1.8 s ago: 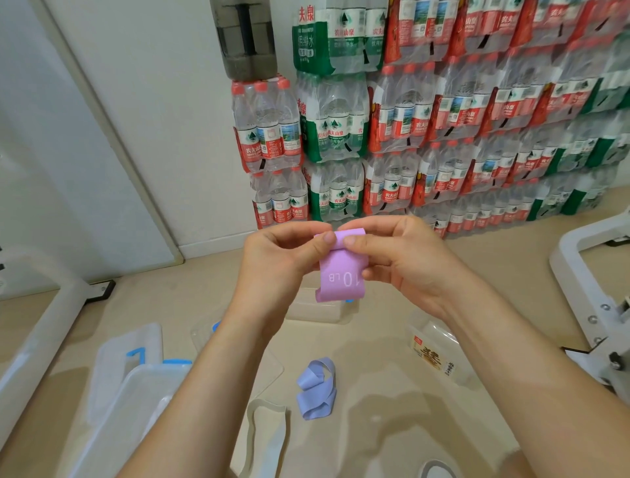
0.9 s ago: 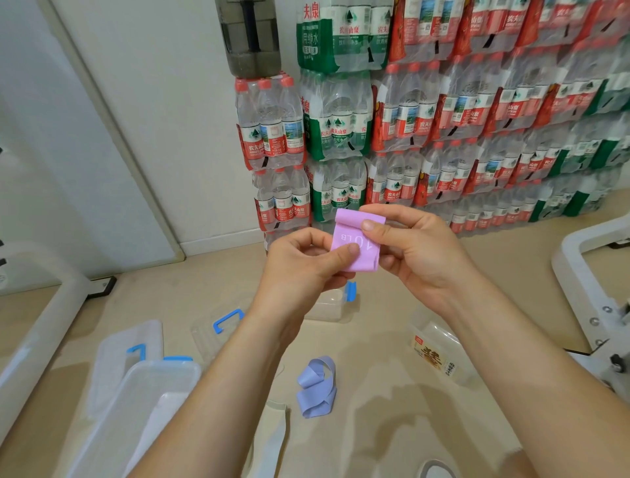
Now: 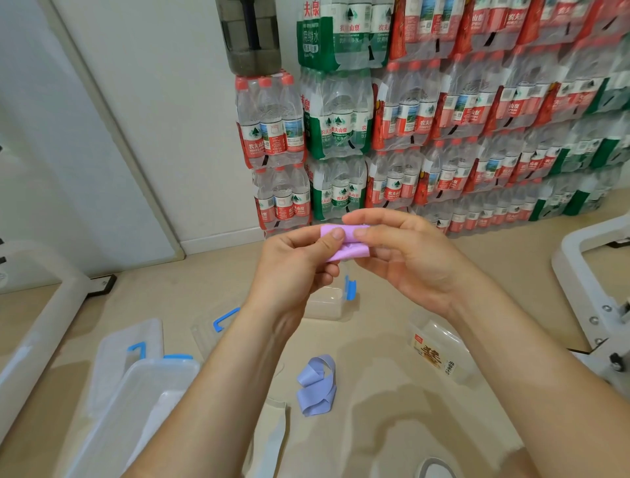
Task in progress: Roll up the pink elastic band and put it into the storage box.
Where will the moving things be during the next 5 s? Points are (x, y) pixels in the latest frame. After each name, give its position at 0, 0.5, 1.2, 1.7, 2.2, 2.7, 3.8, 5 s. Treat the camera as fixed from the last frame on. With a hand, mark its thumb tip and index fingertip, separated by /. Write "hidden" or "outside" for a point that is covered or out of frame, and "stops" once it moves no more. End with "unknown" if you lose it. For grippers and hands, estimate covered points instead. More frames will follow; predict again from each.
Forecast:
pink elastic band: (346, 241) (351, 245) (336, 221) (344, 230) (345, 230) (357, 237) (338, 211) (187, 404)
left hand: (343, 235)/(353, 232) (354, 247)/(352, 241) (333, 220)/(334, 214) (340, 228)/(341, 217) (346, 239)/(345, 219) (362, 247)/(359, 234) (321, 206)/(319, 209) (196, 402)/(195, 364)
right hand: (352, 239)/(342, 226) (353, 244)/(350, 226) (347, 232)/(354, 234) (351, 245)/(363, 221) (354, 227)/(339, 226) (365, 236)/(387, 208) (338, 221)/(326, 203) (174, 397)/(179, 381)

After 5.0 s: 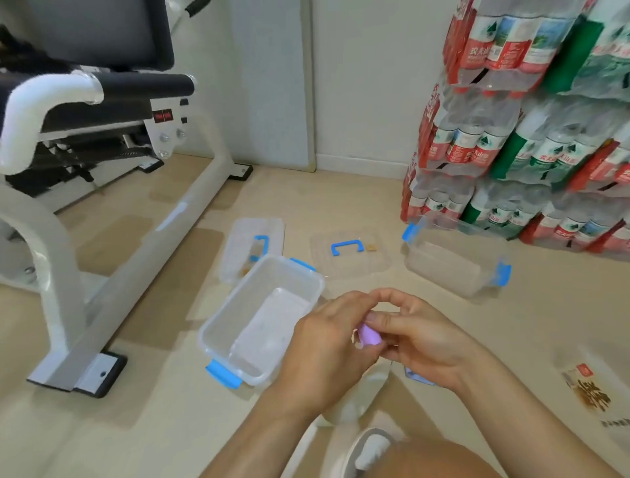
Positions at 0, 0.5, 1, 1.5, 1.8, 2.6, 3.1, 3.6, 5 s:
pink elastic band: (369, 334) (373, 320) (396, 320) (356, 311) (333, 298) (415, 255) (421, 256) (445, 225) (409, 245)
left hand: (379, 336)/(389, 297) (378, 311)/(366, 287) (381, 316)/(386, 308) (343, 321)/(344, 313) (299, 346)/(306, 340) (344, 275)/(347, 273) (355, 268)/(357, 268) (375, 243)/(376, 243) (404, 257)/(403, 245)
right hand: (360, 320)/(356, 303) (364, 324)/(381, 304) (403, 320)/(407, 318) (357, 315)/(356, 308) (334, 300)/(329, 304) (414, 257)/(413, 258) (418, 260)/(419, 258) (446, 228)/(448, 223) (407, 245)/(410, 246)

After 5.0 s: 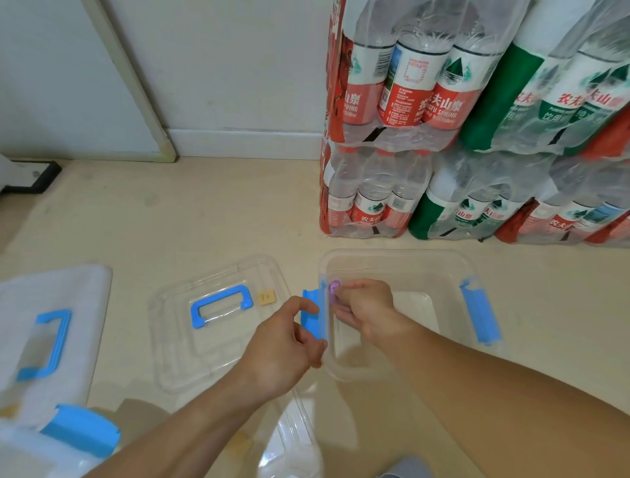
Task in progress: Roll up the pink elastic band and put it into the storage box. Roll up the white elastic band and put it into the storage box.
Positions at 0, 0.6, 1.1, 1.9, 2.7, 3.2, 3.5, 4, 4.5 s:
clear box lid with blue handle: (222, 318) (222, 318) (223, 318) (376, 277) (406, 313) (405, 312) (406, 311) (407, 307) (412, 319)
left hand: (323, 341)/(319, 315) (247, 329)/(253, 313) (193, 361)/(168, 357) (298, 283)/(289, 274) (333, 310)/(327, 322) (343, 314)/(303, 303) (334, 310)/(326, 319) (320, 326)/(310, 294) outside
right hand: (332, 290)/(338, 290) (355, 250)/(357, 265) (256, 327)/(285, 293) (482, 279)/(472, 283) (480, 311)/(482, 309) (476, 313)/(474, 313) (478, 304)/(480, 312) (478, 319)/(481, 281) outside

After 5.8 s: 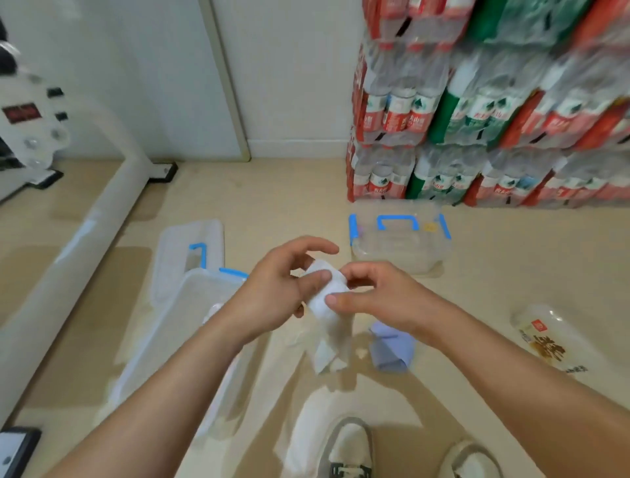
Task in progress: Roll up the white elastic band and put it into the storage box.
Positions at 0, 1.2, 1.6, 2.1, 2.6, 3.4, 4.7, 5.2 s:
white elastic band: (329, 313) (522, 258) (530, 265) (529, 297) (534, 302) (533, 297) (526, 276) (538, 281)
left hand: (327, 272)/(338, 252) outside outside outside outside outside outside outside
right hand: (326, 299)/(325, 289) outside outside outside outside outside outside outside

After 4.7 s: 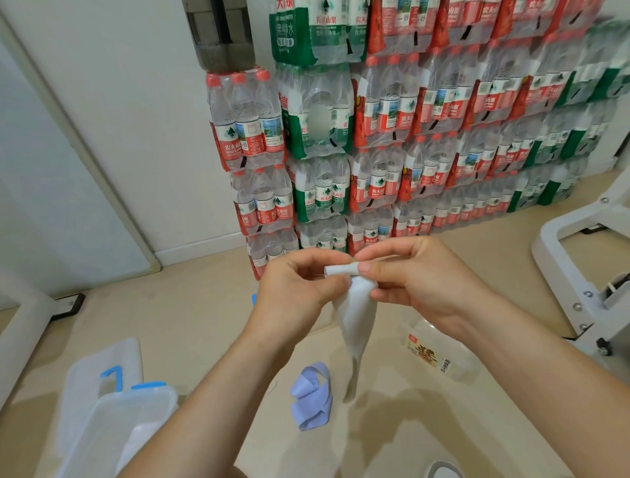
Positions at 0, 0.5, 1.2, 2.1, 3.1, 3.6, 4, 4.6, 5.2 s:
white elastic band: (355, 310) (362, 312) (362, 293) (334, 286) (343, 319) (340, 291) (347, 300) (341, 313) (340, 300)
left hand: (347, 278)/(356, 264) (366, 327)/(374, 257) (378, 296)/(370, 252) (328, 268)/(334, 251) (330, 273)/(338, 246) (327, 255)/(330, 250) (325, 248)/(334, 248) (331, 265)/(332, 248) (340, 256)/(308, 239)
right hand: (355, 270)/(353, 261) (360, 280)/(350, 254) (356, 271)/(347, 256) (342, 258)/(336, 239) (335, 261)/(333, 254) (346, 248)/(333, 248) (346, 260)/(340, 260) (343, 254)/(333, 253) (355, 238)/(356, 231)

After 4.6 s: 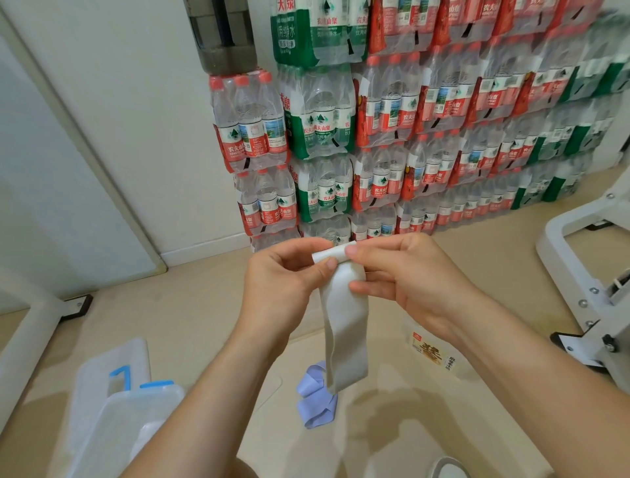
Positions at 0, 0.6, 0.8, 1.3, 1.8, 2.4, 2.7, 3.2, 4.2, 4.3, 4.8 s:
white elastic band: (345, 310) (344, 297) (358, 279) (343, 291) (346, 297) (339, 299) (348, 296) (368, 296) (356, 294) (356, 292) (345, 296)
left hand: (334, 263)/(335, 247) (343, 254)/(312, 237) (350, 255)/(333, 256) (339, 243)/(334, 255) (324, 251)/(343, 245) (326, 246)/(342, 246) (331, 259)/(340, 247) (350, 264)/(346, 254) (349, 264)/(345, 246) (351, 256)/(346, 246) (343, 253)/(344, 246)
right hand: (346, 252)/(337, 251) (358, 236)/(359, 230) (365, 229)/(365, 222) (360, 232)/(358, 224) (355, 245)/(357, 229) (348, 262)/(345, 237) (350, 256)/(349, 244) (350, 271)/(352, 235) (351, 253)/(345, 251) (355, 252)/(351, 245) (347, 244)/(336, 245)

